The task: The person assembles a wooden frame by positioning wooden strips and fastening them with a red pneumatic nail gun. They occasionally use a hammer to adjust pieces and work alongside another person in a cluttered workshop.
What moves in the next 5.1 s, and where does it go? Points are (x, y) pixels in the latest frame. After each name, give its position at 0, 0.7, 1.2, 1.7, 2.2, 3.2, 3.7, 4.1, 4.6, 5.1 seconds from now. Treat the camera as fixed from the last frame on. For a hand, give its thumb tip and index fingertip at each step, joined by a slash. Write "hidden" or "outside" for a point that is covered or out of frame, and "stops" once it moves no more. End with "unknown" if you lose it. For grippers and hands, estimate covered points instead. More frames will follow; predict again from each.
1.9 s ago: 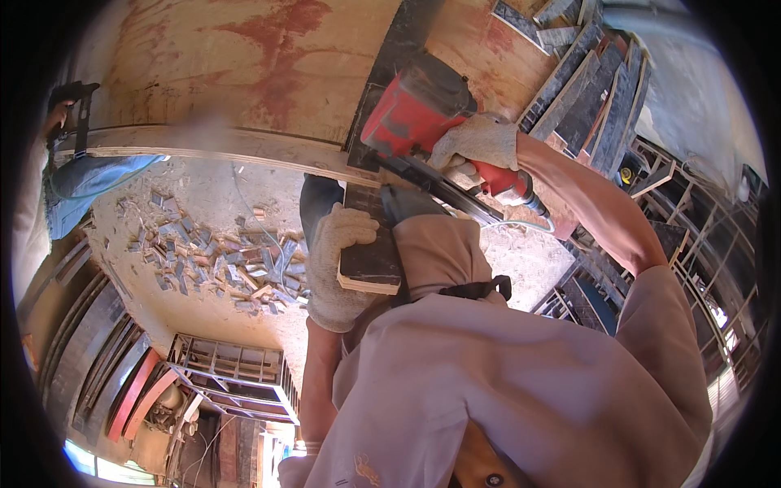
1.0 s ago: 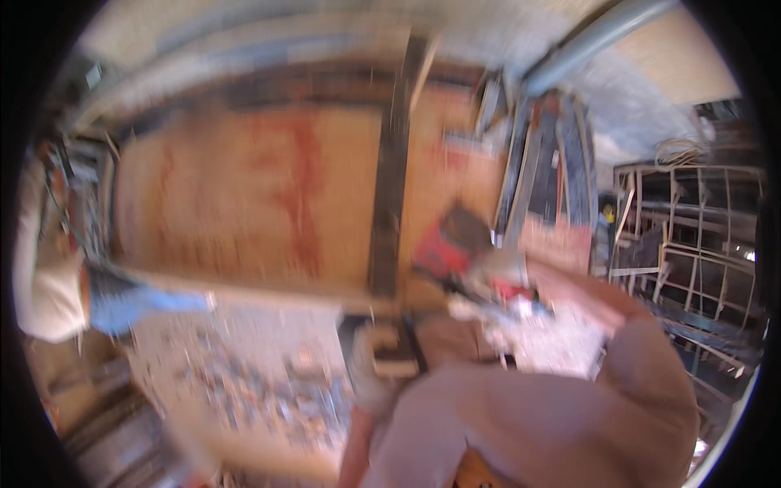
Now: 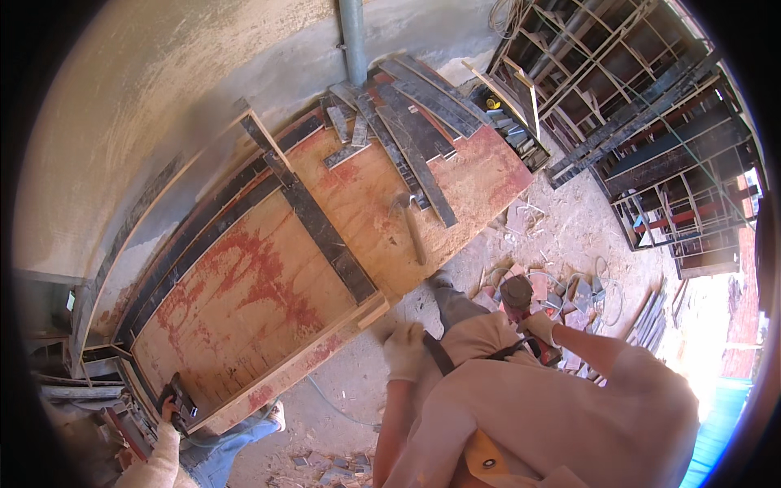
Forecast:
red pneumatic nail gun: (521, 307) (554, 314) (479, 360) (432, 323) (390, 224) (387, 226) (385, 228) (385, 228) (400, 230) (425, 205)
short dark plywood piece: (345, 155) (344, 168) (273, 191) (248, 193) (253, 338) (270, 372) (248, 435) (249, 284) (260, 155) (259, 150)
dark plywood strip: (417, 165) (417, 165) (417, 165) (417, 165) (417, 165) (321, 232) (209, 360) (189, 356) hidden hidden
left hand: (419, 324)/(417, 323) (345, 176)/(336, 170) (283, 196)/(285, 196) (249, 200)/(254, 194) (259, 346)/(263, 342) (277, 377)/(283, 370) (254, 444)/(263, 435) (252, 287)/(260, 281) (257, 142)/(257, 140) (256, 142)/(259, 141)
right hand: (518, 333)/(520, 334) (533, 333)/(532, 336) (464, 381)/(466, 379) (435, 343)/(442, 334) (384, 241)/(404, 218) (317, 227)/(334, 239) (251, 381)/(251, 373) (287, 262)/(300, 272) (397, 247)/(426, 217) (423, 223)/(427, 225)

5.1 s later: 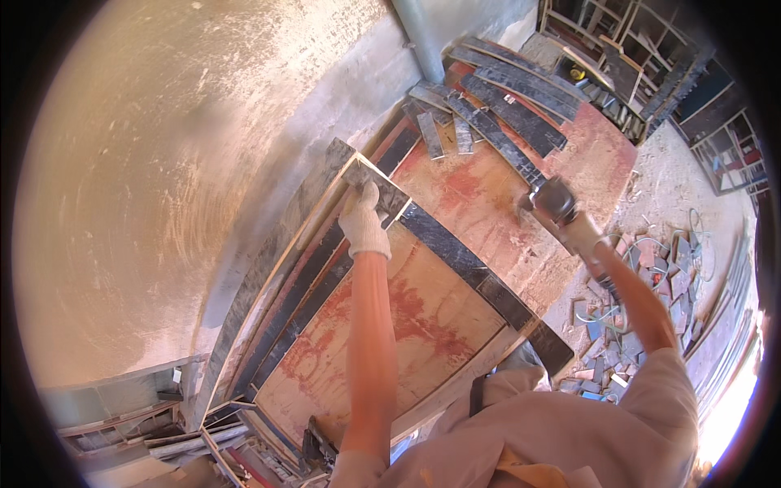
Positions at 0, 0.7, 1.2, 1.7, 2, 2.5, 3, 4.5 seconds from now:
red pneumatic nail gun: (559, 207) (505, 325) (415, 233) (400, 207) (393, 204) (388, 202) (394, 203) (332, 100)
short dark plywood piece: (378, 193) (378, 173) (358, 190) (365, 187) stops
left hand: (369, 183)/(369, 179) (371, 161)/(367, 156) (345, 181)/(345, 179) (346, 183)/(343, 175) (314, 202)/(293, 168) (322, 195)/(305, 137) (329, 197)/(299, 134) (314, 167)/(347, 171)
right hand: (559, 227)/(563, 227) (489, 340)/(494, 361) (397, 257)/(397, 256) (374, 223)/(373, 227) (372, 223)/(381, 236) (373, 222)/(380, 234) (385, 223)/(375, 221) (364, 126)/(363, 127)

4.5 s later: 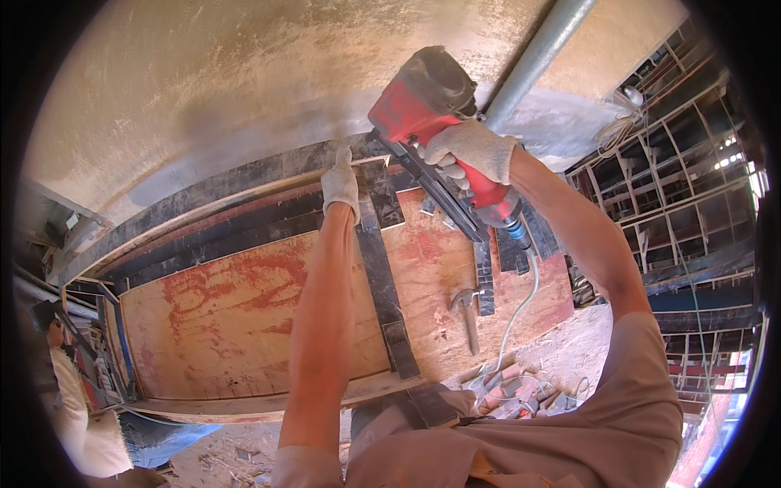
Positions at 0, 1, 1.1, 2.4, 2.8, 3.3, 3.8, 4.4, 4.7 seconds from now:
red pneumatic nail gun: (437, 124) (533, 214) (535, 213) (512, 430) (511, 454) (519, 400) (511, 406) (505, 380) (512, 351)
long black plywood strip with cross marks: (483, 266) (483, 266) (483, 266) (483, 266) (496, 244) (590, 334) (424, 362) (438, 329) (430, 314)
left hand: (341, 144)/(360, 168) (342, 134)/(363, 153) (342, 133)/(365, 155) (463, 264)/(434, 269) (489, 269)/(467, 264) (516, 310)/(507, 302) (398, 333)/(398, 322) (417, 336)/(407, 325) (414, 345)/(407, 337)
right hand: (430, 160)/(426, 158) (513, 242)/(524, 248) (517, 245)/(531, 252) (498, 445)/(497, 446) (496, 464)/(495, 465) (511, 411)/(511, 413) (500, 421)/(501, 420) (495, 389)/(495, 393) (503, 361)/(504, 364)

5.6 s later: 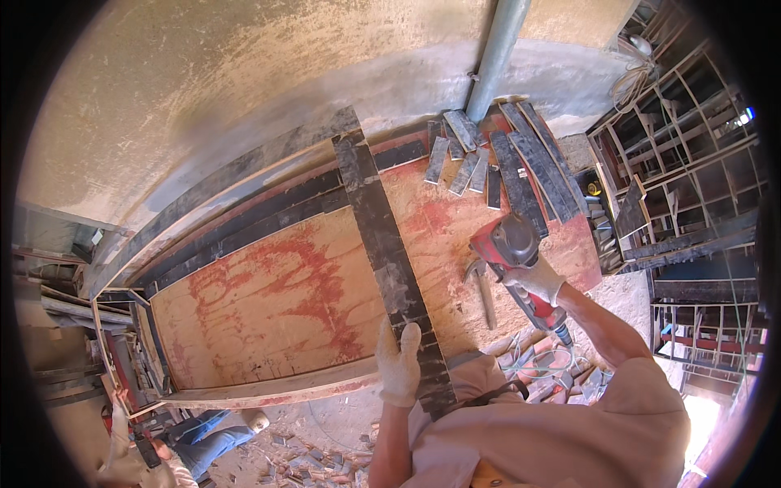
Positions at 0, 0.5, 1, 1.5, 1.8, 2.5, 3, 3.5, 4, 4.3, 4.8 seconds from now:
red pneumatic nail gun: (512, 256) (479, 167) (401, 108) (401, 109) (506, 180) (499, 422) (466, 413) (456, 413) (447, 408) (479, 409) (540, 271)
long black plywood strip with cross marks: (390, 268) (389, 266) (392, 262) (396, 267) (399, 283) (414, 327) (413, 323) (413, 313) (410, 316) (405, 308) (392, 262)
left hand: (411, 324)/(408, 313) (412, 322)/(406, 312) (414, 318)/(400, 303) (413, 315)/(406, 303) (415, 337)/(422, 321) (426, 343)/(445, 347) (424, 339)/(444, 343) (422, 328)/(443, 336) (422, 331)/(443, 337) (427, 337)/(440, 336) (377, 186)/(379, 193)
right hand: (504, 279)/(504, 268) (471, 207)/(474, 201) (404, 134)/(399, 135) (402, 128)/(409, 131) (494, 219)/(483, 216) (479, 422)/(473, 413) (446, 414)/(441, 402) (441, 412)/(436, 397) (432, 407)/(427, 390) (459, 405)/(463, 390) (518, 293)/(520, 287)

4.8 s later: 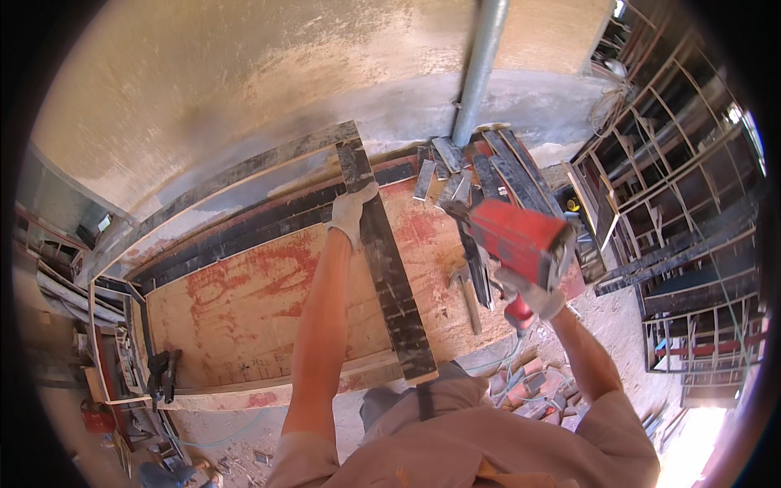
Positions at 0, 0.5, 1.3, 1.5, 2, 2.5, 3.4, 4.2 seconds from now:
red pneumatic nail gun: (512, 246) (401, 120) (391, 112) (387, 115) (388, 101) (509, 238) (516, 292) (516, 292)
claw hammer with wooden handle: (470, 301) (470, 301) (470, 301) (470, 301) (470, 301) (470, 301) (472, 284) (377, 89)
long black plywood strip with cross marks: (383, 254) (396, 254) (400, 254) (401, 255) (402, 252) (406, 258) (376, 265) (390, 255)
left hand: (374, 186)/(375, 193) (387, 183)/(386, 185) (392, 182)/(388, 189) (388, 187)/(382, 192) (393, 180)/(392, 184) (387, 173)/(378, 187) (343, 161)/(344, 186) (352, 161)/(359, 188)
right hand: (496, 274)/(498, 269) (417, 160)/(420, 161) (419, 145)/(421, 148) (421, 155)/(422, 157) (414, 133)/(413, 134) (517, 251)/(517, 245) (462, 290)/(473, 282) (378, 107)/(390, 113)

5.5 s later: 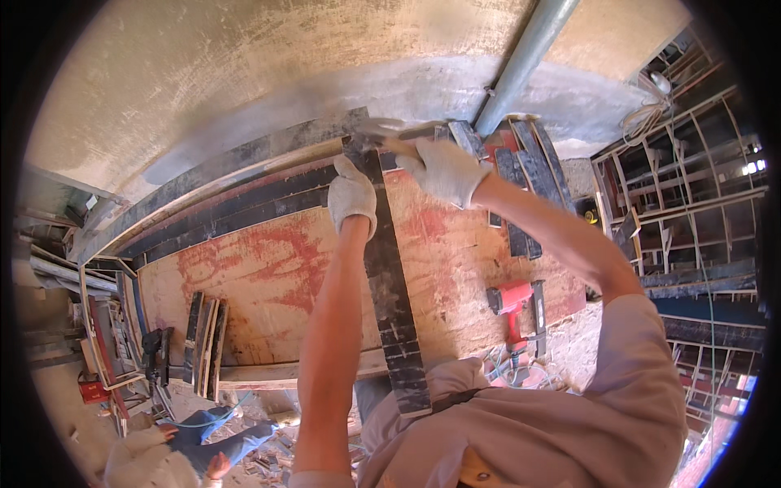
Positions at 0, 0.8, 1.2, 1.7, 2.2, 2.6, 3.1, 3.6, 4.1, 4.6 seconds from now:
claw hammer with wooden handle: (393, 142) (398, 114) (407, 180) (395, 137) (391, 146) (389, 126) (385, 108) (435, 174) (464, 292) (448, 312)
long black plywood strip with cross marks: (387, 276) (385, 277) (387, 276) (381, 275) (387, 274) (383, 270) (385, 269) (382, 302) stops
left hand: (340, 154)/(357, 185) (332, 158)/(350, 186) (339, 173)/(352, 206) (327, 179)/(350, 214) (367, 171)/(361, 209) (375, 178)/(361, 211) (374, 175)/(366, 209) (337, 225)/(340, 235) (303, 366)/(297, 365) (310, 400)/(292, 400)
right hand: (396, 148)/(419, 148) (400, 129)/(423, 137) (409, 195)/(434, 191) (402, 161)/(425, 160) (403, 160)/(424, 163) (397, 139)/(425, 150) (381, 109)/(406, 129) (429, 192)/(419, 168) (464, 295)/(471, 289) (434, 372)/(439, 370)

